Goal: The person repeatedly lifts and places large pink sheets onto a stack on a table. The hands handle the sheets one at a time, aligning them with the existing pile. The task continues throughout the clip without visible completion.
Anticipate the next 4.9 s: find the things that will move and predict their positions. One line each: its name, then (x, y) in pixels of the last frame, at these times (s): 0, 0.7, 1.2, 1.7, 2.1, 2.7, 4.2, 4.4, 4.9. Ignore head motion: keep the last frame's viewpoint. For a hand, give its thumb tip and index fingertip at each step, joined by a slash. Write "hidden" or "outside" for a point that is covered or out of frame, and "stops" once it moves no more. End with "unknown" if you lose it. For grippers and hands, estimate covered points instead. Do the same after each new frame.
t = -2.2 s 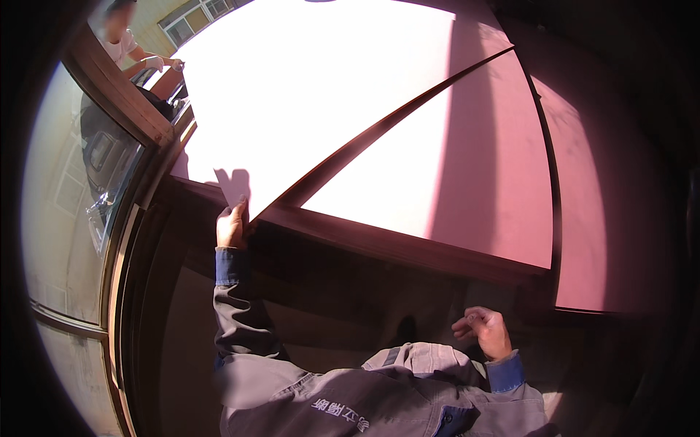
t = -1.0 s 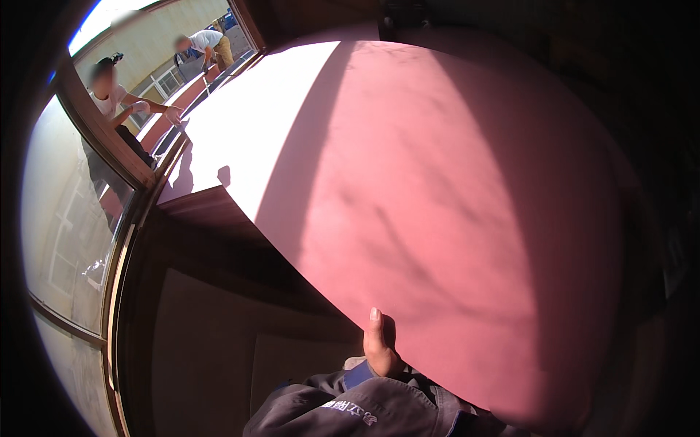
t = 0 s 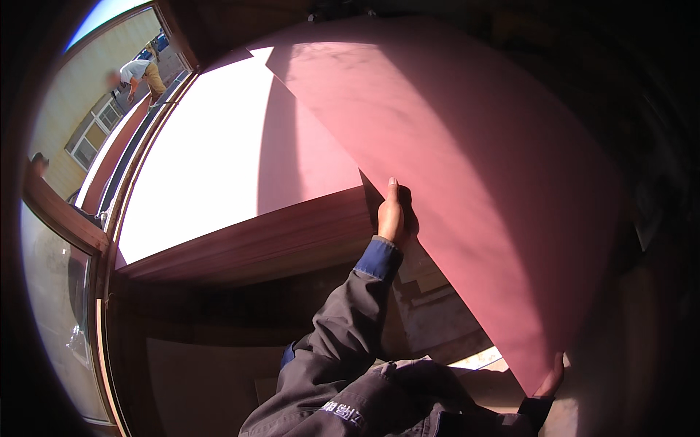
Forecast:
large pink sheet: (470, 175) (477, 153) (465, 149) (461, 142) (444, 111) (444, 111) hidden hidden hidden
large pink sheet: hidden hidden hidden (201, 72) (201, 72) (201, 72) (255, 266) (230, 274) (203, 257)
left hand: (397, 187)/(410, 197) (454, 216)/(448, 215) (418, 197)/(399, 187) (413, 204)/(400, 198) (412, 235)/(402, 232) (162, 230)/(167, 229) (247, 305)/(261, 305) (260, 331)/(266, 348) (219, 293)/(222, 306)
right hand: (561, 352)/(550, 336) (505, 241)/(503, 234) (456, 228)/(454, 235) (442, 226)/(440, 241) (442, 230)/(441, 241) (398, 262)/(396, 270) (481, 386)/(484, 369) (478, 419)/(483, 409) (384, 414)/(397, 405)

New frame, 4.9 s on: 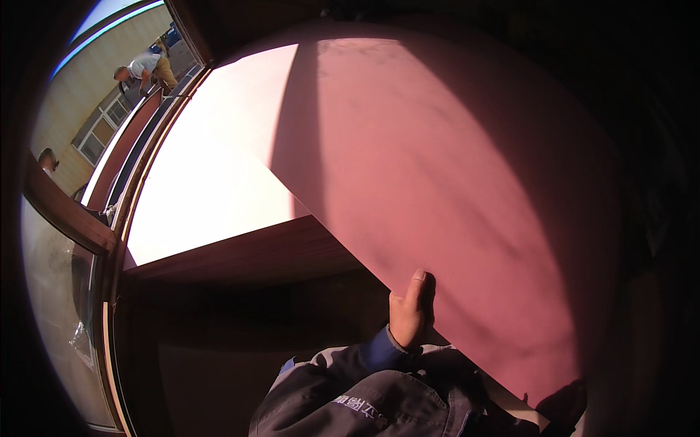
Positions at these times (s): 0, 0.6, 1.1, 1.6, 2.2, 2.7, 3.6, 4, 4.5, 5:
large pink sheet: (437, 197) (405, 128) (427, 121) (464, 139) (457, 142) (403, 102) (403, 102) (403, 102) (403, 102) hidden
large pink sheet: hidden hidden hidden hidden (157, 105) (157, 105) (157, 105) (209, 134) (284, 192) (336, 309)
left hand: (419, 270)/(423, 292) (410, 232)/(417, 253) (457, 253)/(458, 250) (460, 235)/(459, 230) (428, 226)/(418, 238) (392, 262)/(381, 258) (202, 157)/(186, 156) (283, 208)/(271, 182) (291, 307)/(287, 293) (286, 365)/(308, 355)
right hand: (598, 362)/(594, 355) (532, 348)/(531, 333) (511, 274)/(510, 264) (503, 259)/(504, 251) (462, 257)/(460, 263) (473, 249)/(470, 257) (442, 269)/(436, 279) (442, 213)/(429, 221) (487, 295)/(480, 289) (553, 417)/(548, 409)

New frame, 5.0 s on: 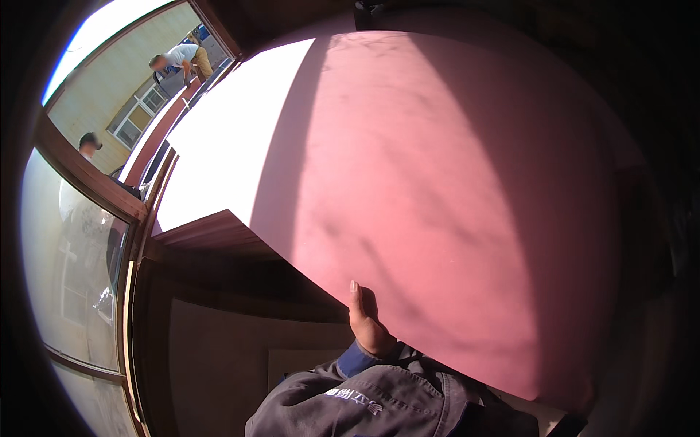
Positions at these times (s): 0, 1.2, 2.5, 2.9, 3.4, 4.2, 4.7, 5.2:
large pink sheet: (416, 191) (364, 131) (436, 109) (369, 74) (369, 74) (369, 74) hidden hidden
large pink sheet: hidden (181, 99) (181, 99) (181, 99) (181, 99) (278, 121) (275, 196) (250, 220)
left hand: (351, 284)/(372, 275) (400, 213)/(410, 233) (447, 259)/(447, 242) (407, 252)/(410, 233) (177, 166)/(169, 177) (215, 208)/(240, 210) (249, 283)/(262, 301) (225, 259)/(233, 277)
right hand: (584, 372)/(579, 366) (505, 356)/(510, 339) (456, 247)/(454, 252) (466, 237)/(465, 255) (468, 238)/(466, 247) (461, 216)/(458, 214) (542, 398)/(538, 388) outside/(422, 422)

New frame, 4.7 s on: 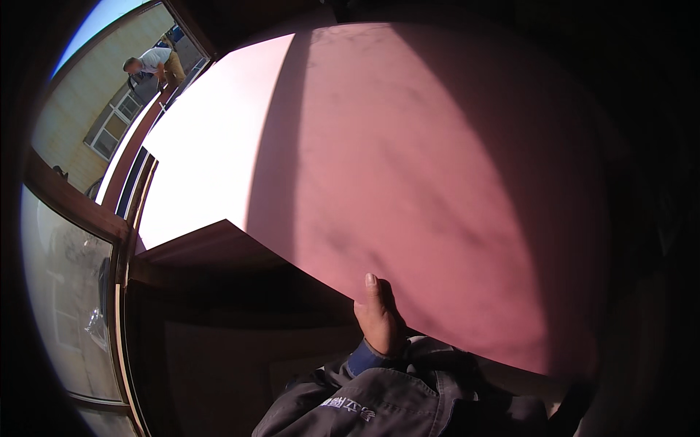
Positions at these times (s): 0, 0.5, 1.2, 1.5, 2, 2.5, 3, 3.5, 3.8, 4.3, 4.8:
large pink sheet: (394, 180) (343, 209) (393, 171) (409, 172) (456, 177) (445, 176) (430, 135) stops
large pink sheet: hidden hidden hidden hidden hidden hidden (102, 196) (102, 196) (102, 196) (102, 196) (142, 193)
left hand: (367, 276)/(381, 293) (305, 256)/(315, 276) (341, 262)/(350, 270) (386, 305)/(392, 301) (368, 273)/(361, 267) (383, 273)/(365, 249) (378, 304)/(382, 286) (149, 274)/(157, 269) (119, 271)/(125, 267) (136, 233)/(143, 241) (152, 254)/(153, 250)
right hand: (585, 339)/(578, 334) (511, 391)/(507, 377) (424, 345)/(426, 335) (438, 306)/(439, 297) (451, 298)/(452, 291) (415, 287)/(414, 290) (433, 279)/(430, 284) (362, 273)/(361, 278) (254, 252)/(261, 257) (245, 248)/(255, 248) (229, 250)/(237, 251)

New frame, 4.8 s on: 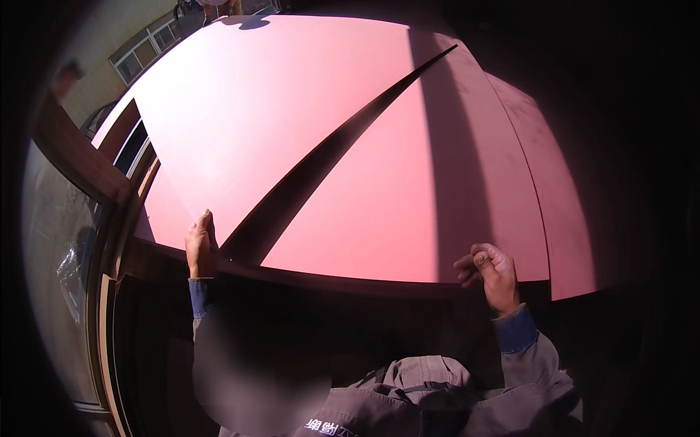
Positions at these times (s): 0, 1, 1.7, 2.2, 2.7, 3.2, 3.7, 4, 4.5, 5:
large pink sheet: (257, 104) (530, 419) (532, 345) (550, 294) (575, 257) (593, 227) (577, 230) (577, 230) (577, 230) hidden
large pink sheet: hidden hidden (137, 132) (137, 132) (137, 132) (137, 132) (137, 132) (259, 128) (313, 256) (486, 415)
left hand: (208, 220)/(209, 213) (368, 421)/(377, 404) (447, 317)/(448, 333) (505, 371)/(501, 366) (518, 313)/(508, 313) (512, 300)/(489, 277) (404, 300)/(396, 288) (184, 297)/(185, 299) (294, 413)/(297, 404) outside/(353, 432)
right hand: (480, 252)/(468, 253) (556, 435)/(556, 426) outside/(536, 433) (544, 394)/(547, 386) (553, 327)/(551, 323) (529, 306)/(523, 310) (536, 304)/(528, 316) (457, 338)/(448, 343) (358, 397)/(348, 396) outside/(537, 436)

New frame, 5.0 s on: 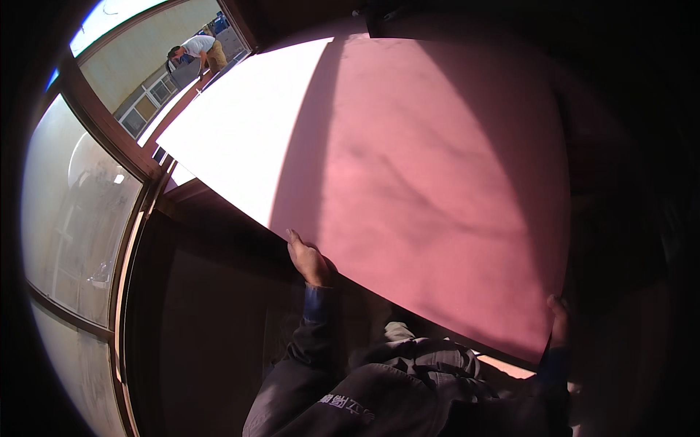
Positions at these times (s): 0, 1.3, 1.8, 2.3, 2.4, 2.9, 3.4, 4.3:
large pink sheet: (394, 169) (385, 117) (421, 105) (438, 101) (440, 102) (425, 95) (386, 84) (386, 84)
large pink sheet: hidden (179, 113) (179, 113) (179, 113) (179, 113) (179, 113) (179, 113) (240, 143)
left hand: (288, 232)/(304, 226) (366, 159)/(372, 167) (405, 161)/(403, 162) (415, 155)/(396, 146) (417, 158)/(399, 147) (414, 165)/(399, 153) (224, 148)/(222, 152) (245, 211)/(235, 199)
right hand: (551, 299)/(546, 293) (493, 251)/(488, 245) (467, 191)/(470, 190) (454, 166)/(453, 170) (450, 166)/(448, 171) (442, 168)/(441, 180) (396, 159)/(395, 168) (265, 199)/(264, 205)

